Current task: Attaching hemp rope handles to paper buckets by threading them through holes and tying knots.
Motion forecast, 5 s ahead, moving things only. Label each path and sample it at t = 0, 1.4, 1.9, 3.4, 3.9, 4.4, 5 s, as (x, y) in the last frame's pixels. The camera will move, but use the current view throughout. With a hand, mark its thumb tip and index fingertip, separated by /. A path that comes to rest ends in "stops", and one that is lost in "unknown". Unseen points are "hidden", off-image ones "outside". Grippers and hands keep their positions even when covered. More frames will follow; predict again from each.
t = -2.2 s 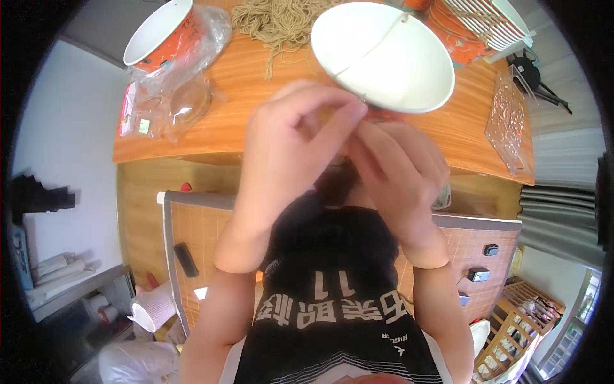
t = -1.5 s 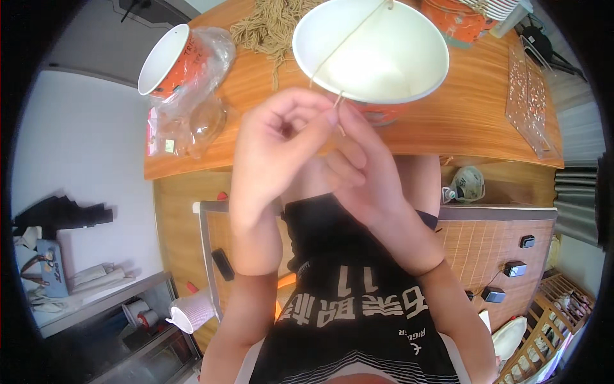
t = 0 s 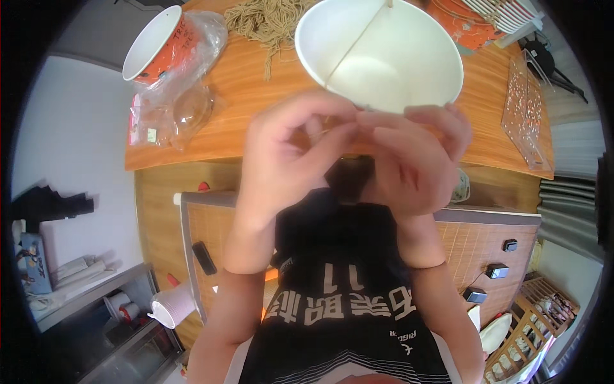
orange paper bucket: (380, 60) (357, 50) (357, 49) (348, 56) (343, 57) (354, 62) (353, 56)
hemp rope handle: (353, 45) (336, 42) (335, 43) (333, 51) (324, 49) (333, 47) (329, 47)
left hand: (348, 128)/(351, 114) (349, 123)/(349, 109) (348, 126)/(348, 116) (356, 106)/(361, 97) (356, 100)/(356, 90) (355, 95)/(353, 87) (362, 106)/(358, 94)
right hand: (370, 135)/(369, 127) (369, 117)/(369, 104) (369, 112)/(376, 105) (378, 105)/(379, 103) (379, 98)/(381, 90) (383, 93)/(385, 98) (382, 90)/(380, 84)

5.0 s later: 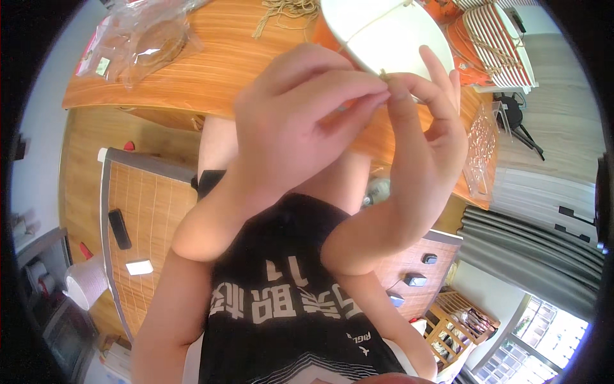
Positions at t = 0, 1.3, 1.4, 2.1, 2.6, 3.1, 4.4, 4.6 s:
orange paper bucket: (382, 46) (374, 49) (379, 48) (383, 47) (380, 45) (377, 42) (383, 31) (383, 33)
hemp rope handle: (364, 28) (347, 22) (352, 19) (350, 21) (348, 21) (351, 19) (350, 13) (351, 13)
left hand: (368, 94)/(378, 81) (348, 78)/(352, 68) (340, 76)/(341, 67) (331, 78)/(320, 70) (335, 77)/(334, 50) (334, 73)/(329, 53) (339, 59)/(350, 46) (337, 57)/(349, 49)
right hand: (391, 87)/(390, 82) (371, 89)/(376, 81) (368, 87)/(376, 80) (369, 83)/(374, 78) (368, 89)/(380, 80) (361, 69)/(351, 52) (369, 62)/(357, 46) (367, 62)/(355, 46)

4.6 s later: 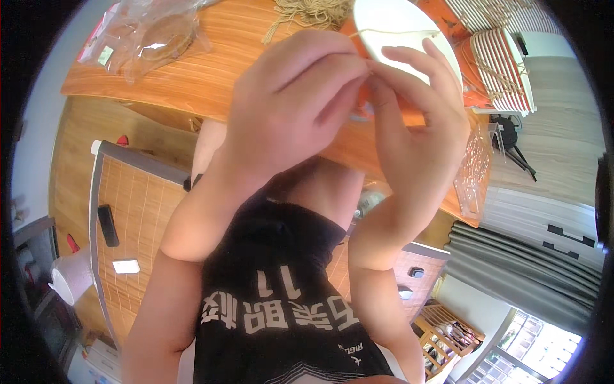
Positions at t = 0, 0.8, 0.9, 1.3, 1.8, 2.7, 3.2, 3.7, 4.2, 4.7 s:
orange paper bucket: (399, 54) (404, 56) (412, 57) (426, 58) (434, 66) (539, 158) (571, 85) (501, 59) (519, 69) (519, 69)
hemp rope handle: (370, 30) (371, 32) (376, 32) (398, 43) (382, 21) (422, 181) (575, 86) hidden hidden hidden
bread bun in clear wrapper: (168, 36) (168, 36) (168, 36) (168, 36) (168, 36) (168, 36) (168, 36) (168, 36) (180, 43) (219, 85)
left hand: (350, 73)/(365, 67) (346, 69)/(359, 61) (340, 61)/(351, 53) (353, 63)/(370, 42) (330, 45)/(343, 39) (341, 92)/(336, 53) (186, 123)/(193, 116) (127, 63)/(116, 52) (182, 67)/(153, 47) (203, 139)/(177, 66)
right hand: (379, 81)/(370, 64) (386, 79)/(381, 66) (386, 79)/(384, 67) (377, 81)/(381, 66) (385, 87)/(386, 67) (463, 211)/(460, 199) unknown

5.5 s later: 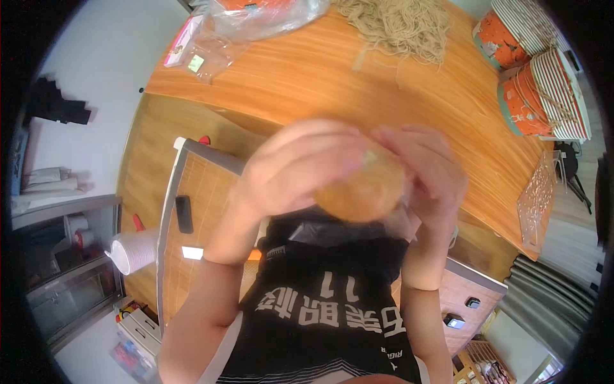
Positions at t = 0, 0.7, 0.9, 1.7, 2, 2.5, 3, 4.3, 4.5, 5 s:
bread bun in clear wrapper: (360, 182) (379, 203) (378, 211) (394, 269) (387, 295) (425, 343) (420, 341) (341, 146) (296, 88) (224, 53)
left hand: (349, 198)/(354, 142) (361, 185)/(379, 159) (362, 201)/(379, 178) (386, 244)/(392, 218) (410, 279)/(419, 265) (423, 323)/(429, 322) (404, 319)/(407, 313) (341, 187)/(336, 105) (306, 117)/(277, 65) (237, 58)/(199, 40)
right hand: (384, 169)/(380, 136) (468, 209)/(468, 161) (412, 251)/(416, 181) (438, 227)/(430, 212) (445, 236)/(444, 227) (451, 316)/(458, 276) (422, 319)/(434, 285) (346, 178)/(361, 109) (337, 124)/(351, 61) (372, 110)/(363, 81)

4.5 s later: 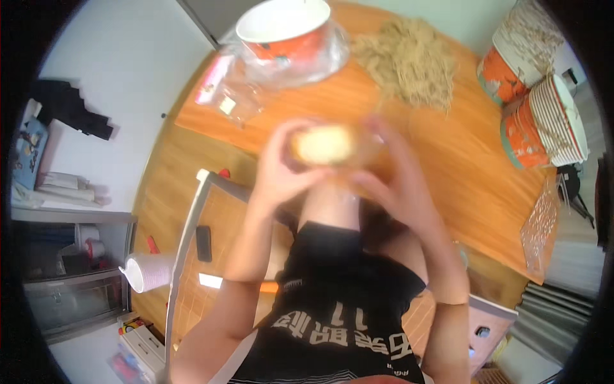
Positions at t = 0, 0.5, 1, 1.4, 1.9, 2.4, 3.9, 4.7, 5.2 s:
bread bun in clear wrapper: (325, 146) (260, 105) stops
orange paper bucket: (285, 30) (285, 30) (285, 30) (281, 25) outside (465, 169) (485, 114) stops
piece of hemp rope: hidden hidden hidden hidden hidden hidden hidden (450, 111) (460, 93)
left hand: (331, 169)/(306, 120) (268, 108)/(232, 85) (221, 104)/(187, 94) (286, 37)/(283, 29) outside (410, 206)/(430, 206) (420, 132)/(420, 127) (452, 123)/(466, 109) (451, 105)/(459, 86)
right hand: (358, 176)/(370, 121) (386, 160)/(379, 136) (395, 140)/(390, 119) (430, 100)/(431, 86) (439, 95)/(441, 82) (494, 101)/(480, 90) (544, 132)/(532, 126) (474, 136)/(469, 110) (477, 104)/(477, 91)

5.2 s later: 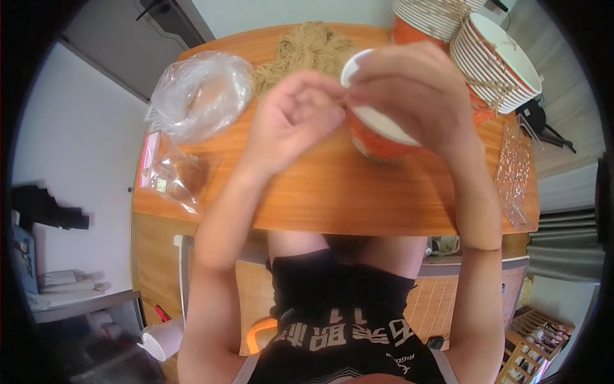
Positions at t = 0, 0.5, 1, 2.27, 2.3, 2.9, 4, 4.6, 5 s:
orange paper bucket: (386, 115) (386, 115) (386, 115) (386, 115) (386, 115) (386, 115) (379, 101) (407, 106) (399, 106)
piece of hemp rope: (342, 102) (331, 122) (277, 152) (316, 116) (316, 116) (313, 122) (307, 127) (334, 139) (343, 134)
left hand: (336, 119)/(342, 92) (325, 126)/(326, 120) (297, 168)/(270, 162) (321, 124)/(320, 116) (324, 123)/(323, 113) (332, 124)/(332, 117) (317, 124)/(314, 115) (345, 135)/(343, 129) (352, 131)/(353, 127)
right hand: (366, 103)/(356, 91) (344, 135)/(358, 127) (318, 181)/(323, 174) (354, 123)/(346, 114) (355, 120)/(348, 111) (358, 126)/(361, 117) (424, 125)/(421, 115) (403, 143)/(401, 129) (397, 110)/(385, 103)

